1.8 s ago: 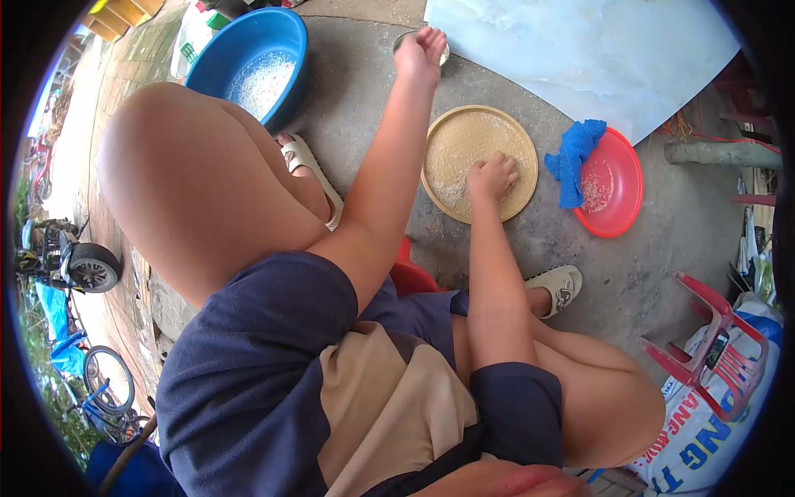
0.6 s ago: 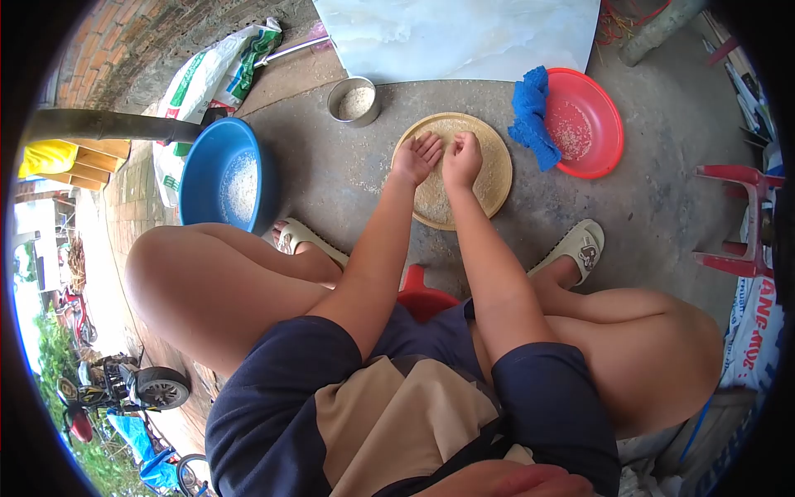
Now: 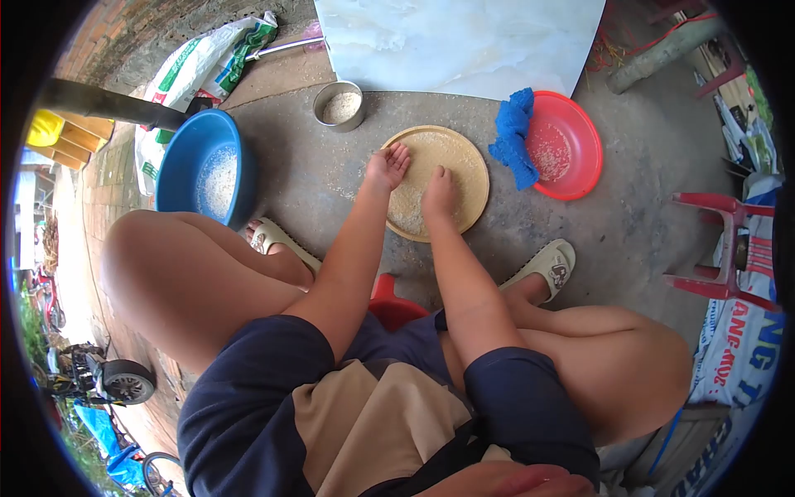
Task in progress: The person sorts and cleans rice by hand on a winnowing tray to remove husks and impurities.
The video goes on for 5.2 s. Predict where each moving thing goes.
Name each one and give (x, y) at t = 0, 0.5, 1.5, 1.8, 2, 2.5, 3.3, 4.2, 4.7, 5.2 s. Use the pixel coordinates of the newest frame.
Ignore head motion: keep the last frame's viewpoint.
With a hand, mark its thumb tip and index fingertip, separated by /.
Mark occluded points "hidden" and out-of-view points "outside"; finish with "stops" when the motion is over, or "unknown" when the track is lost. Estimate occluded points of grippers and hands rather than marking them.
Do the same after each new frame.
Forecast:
round woven winnowing tray: (431, 183) (431, 183) (431, 183) (431, 183) (431, 183) (431, 183) (430, 183) (427, 169) (342, 128) (143, 186)
left hand: (387, 147)/(398, 141) (386, 135)/(397, 129) (386, 145)/(398, 139) (358, 144)/(366, 134) (377, 148)/(388, 141) (282, 87)/(294, 72) (367, 164)/(361, 162) (367, 161)/(360, 159) (274, 128)/(280, 119) (138, 214)/(126, 213)
right hand: (434, 181)/(436, 173) (425, 150)/(448, 136) (403, 180)/(410, 163) (418, 193)/(419, 189) (428, 158)/(428, 157) (418, 186)/(424, 163) (455, 174)/(468, 162) (478, 169)/(480, 167) (423, 128)/(409, 128) (366, 176)/(390, 155)

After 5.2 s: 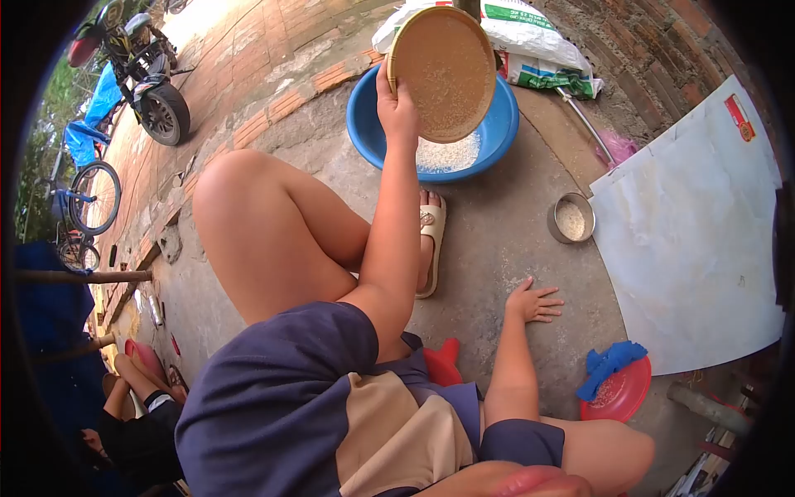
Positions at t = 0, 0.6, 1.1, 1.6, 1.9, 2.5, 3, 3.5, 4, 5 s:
round woven winnowing tray: (442, 75) (433, 76) (444, 85) (482, 229) (483, 259) (535, 304) (536, 297) stops
blue cloth: (609, 367) (609, 367) (609, 367) (609, 367) (609, 367) (610, 367) (640, 311) (567, 196) (581, 194) (574, 192)
red plastic basin: (617, 390) (617, 390) (617, 390) (617, 390) (617, 390) (617, 390) (617, 390) (604, 350) (626, 344) (633, 294)
left hand: (403, 78)/(394, 59) (405, 87)/(408, 61) (411, 85)/(408, 65) (516, 187)/(526, 183) (509, 214)/(512, 212) (550, 263)/(549, 252) (616, 270)/(610, 255) (586, 207)/(586, 206) (586, 228)/(576, 190) (586, 249)/(593, 232)

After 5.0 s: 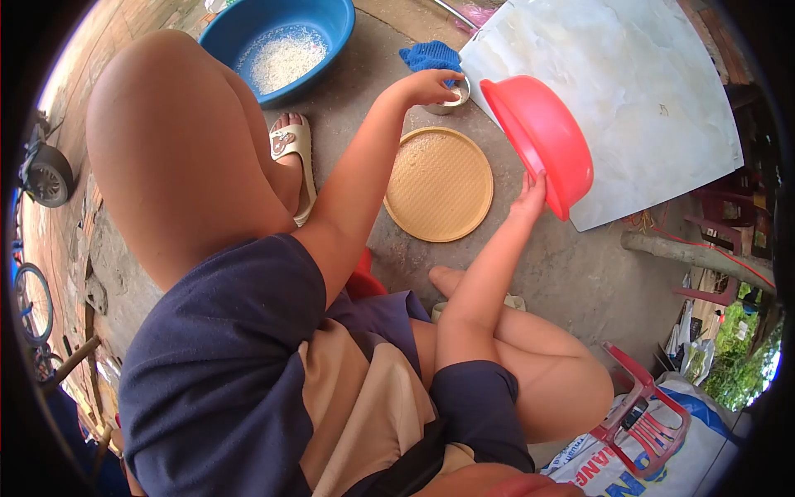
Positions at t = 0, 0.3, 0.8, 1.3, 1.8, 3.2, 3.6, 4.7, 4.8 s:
blue cloth: (432, 58) (432, 66) (432, 66) (432, 66) (432, 60) (608, 171) (563, 214) (547, 220) (547, 220)
red plastic basin: (539, 144) (579, 215) (551, 240) stops
left hand: (457, 102)/(462, 86) (406, 117)/(396, 112) (404, 141)/(402, 132) (386, 129)/(384, 120) (386, 127)/(384, 117) (497, 109)/(496, 103) (489, 108)/(487, 101) (388, 142)/(389, 132) (403, 140)/(405, 129)
right hand: (543, 168)/(549, 170) (546, 210)/(539, 205) (486, 150)/(482, 155) (445, 105)/(445, 105) (419, 76)/(421, 73) (644, 169)/(639, 168) (609, 205)/(618, 235) (478, 187)/(488, 193) (485, 195)/(493, 200)

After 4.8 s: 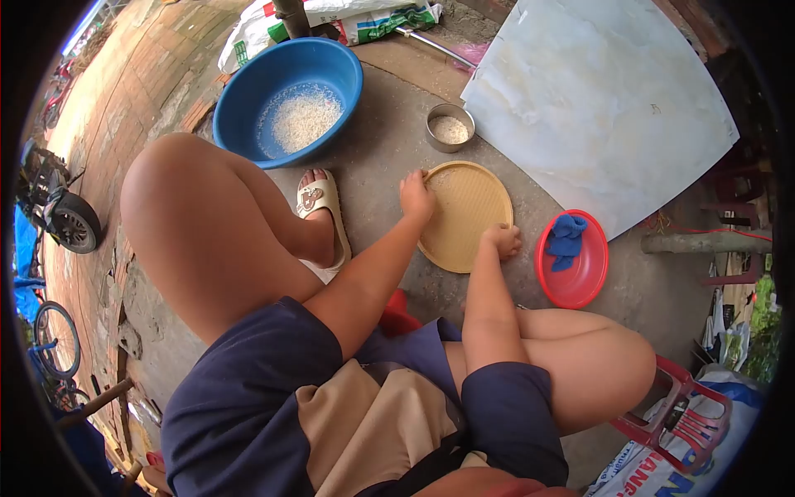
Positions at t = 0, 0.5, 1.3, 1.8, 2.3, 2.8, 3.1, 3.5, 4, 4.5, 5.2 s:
round woven winnowing tray: (462, 216) (426, 198) (465, 221) (436, 206) (466, 217) (453, 220) stops
left hand: (423, 185)/(424, 175) (373, 173)/(376, 167) (422, 193)/(420, 187) (392, 182)/(387, 175) (438, 187)/(438, 164) (480, 260)/(483, 253) (468, 204)/(467, 201) (468, 221)/(473, 205) (463, 201)/(462, 198) (481, 195)/(479, 190) (434, 169)/(440, 170)
right hand: (505, 227)/(512, 230) (479, 197)/(482, 193) (510, 225)/(514, 222) (487, 208)/(490, 203) (501, 225)/(516, 227) (505, 229)/(510, 229) (502, 217)/(507, 219) (504, 218)/(501, 216) (502, 225)/(490, 221) (499, 205)/(494, 195) (453, 219)/(470, 203)

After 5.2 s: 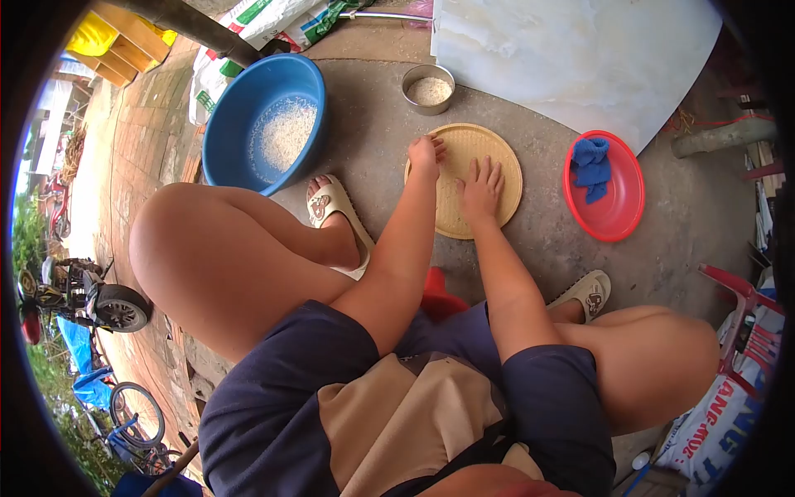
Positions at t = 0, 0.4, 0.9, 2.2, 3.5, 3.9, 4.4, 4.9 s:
round woven winnowing tray: (463, 181) (463, 181) (463, 181) (463, 181) (463, 181) (463, 181) (475, 185) (538, 87)
left hand: (428, 136)/(435, 135) (435, 139)/(442, 136) (468, 145)/(482, 142) (446, 140)/(460, 137) (482, 155)/(497, 155) (367, 19)/(390, 7) (442, 165)/(421, 153) (464, 24)/(456, 21)
right hand: (464, 180)/(477, 159) (463, 188)/(461, 183) (480, 155)/(478, 151) (471, 206)/(472, 201) (492, 171)/(493, 168) (519, 202)/(529, 196) (521, 197)/(529, 197) (606, 118)/(616, 125)

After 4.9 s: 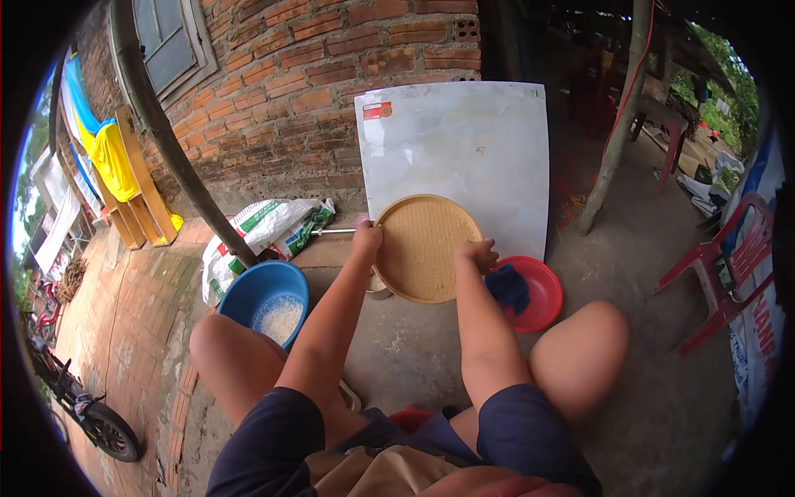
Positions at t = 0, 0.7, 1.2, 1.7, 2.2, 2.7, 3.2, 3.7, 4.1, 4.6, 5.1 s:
round woven winnowing tray: (427, 248) (426, 179) (449, 168) (432, 177) (467, 197) (471, 168) (483, 181) (467, 177) stops
left hand: (380, 226)/(376, 226) (359, 171)/(366, 178) (388, 152)/(398, 157) (374, 154)/(383, 159) (420, 169)/(422, 174) (418, 138)/(425, 144) (430, 149)/(435, 148) (417, 147)/(424, 148) (415, 146)/(422, 148) (409, 154)/(414, 156) (411, 149)/(416, 151)
right hand: (475, 245)/(486, 245) (484, 160)/(482, 165) (512, 147)/(513, 150) (493, 153)/(492, 155) (522, 185)/(519, 188) (524, 156)/(517, 155) (533, 166)/(525, 163) (517, 163)/(512, 158) (513, 167)/(513, 162) (511, 166)/(507, 162) (514, 159)/(508, 156)

